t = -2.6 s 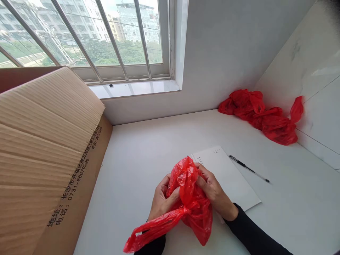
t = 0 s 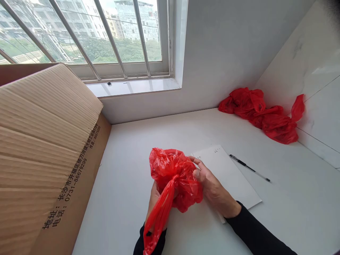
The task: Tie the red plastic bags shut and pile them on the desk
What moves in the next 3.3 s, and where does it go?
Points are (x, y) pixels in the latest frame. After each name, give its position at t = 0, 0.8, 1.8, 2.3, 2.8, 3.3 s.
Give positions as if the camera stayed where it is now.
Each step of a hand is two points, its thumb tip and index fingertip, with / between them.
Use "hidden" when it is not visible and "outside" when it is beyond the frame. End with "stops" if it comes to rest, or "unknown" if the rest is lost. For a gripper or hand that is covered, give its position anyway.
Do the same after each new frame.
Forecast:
red plastic bag with long loop handle: (176, 179) (180, 175) (180, 174) (174, 171) (176, 174) (178, 176)
left hand: (180, 184)/(175, 172) (187, 192)/(177, 170) (178, 183)/(176, 173) (171, 177)/(172, 174) unknown
right hand: (194, 170)/(188, 157) (196, 168)/(188, 159) (194, 170)/(187, 158) (187, 189)/(185, 155) (187, 178)/(185, 158) (192, 176)/(186, 158)

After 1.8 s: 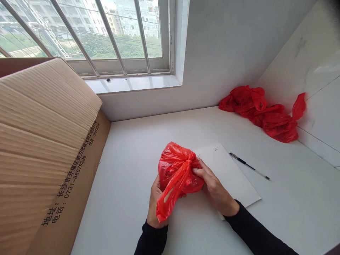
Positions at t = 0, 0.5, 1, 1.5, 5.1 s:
red plastic bag with upright handle: (283, 127) (283, 127) (283, 127) (283, 127) (273, 118)
left hand: (178, 181)/(176, 171) (171, 175)/(172, 172) unknown
right hand: (194, 168)/(187, 156) (187, 186)/(185, 153) (187, 176)/(185, 156) (192, 174)/(186, 155) (258, 125)/(264, 123)

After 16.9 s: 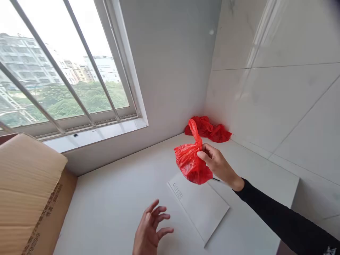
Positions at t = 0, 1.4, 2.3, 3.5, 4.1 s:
red plastic bag with upright handle: (194, 161) (152, 220) (164, 218) (145, 219) (152, 221)
right hand: (198, 153)/(200, 159) (165, 203)/(162, 204) (171, 193)/(170, 199) (166, 208)/(161, 202) (167, 203)/(167, 207)

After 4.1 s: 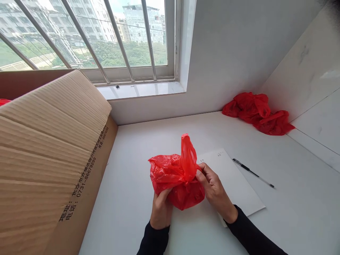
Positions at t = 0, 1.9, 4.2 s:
knotted red plastic bag: (275, 123) hidden (247, 125)

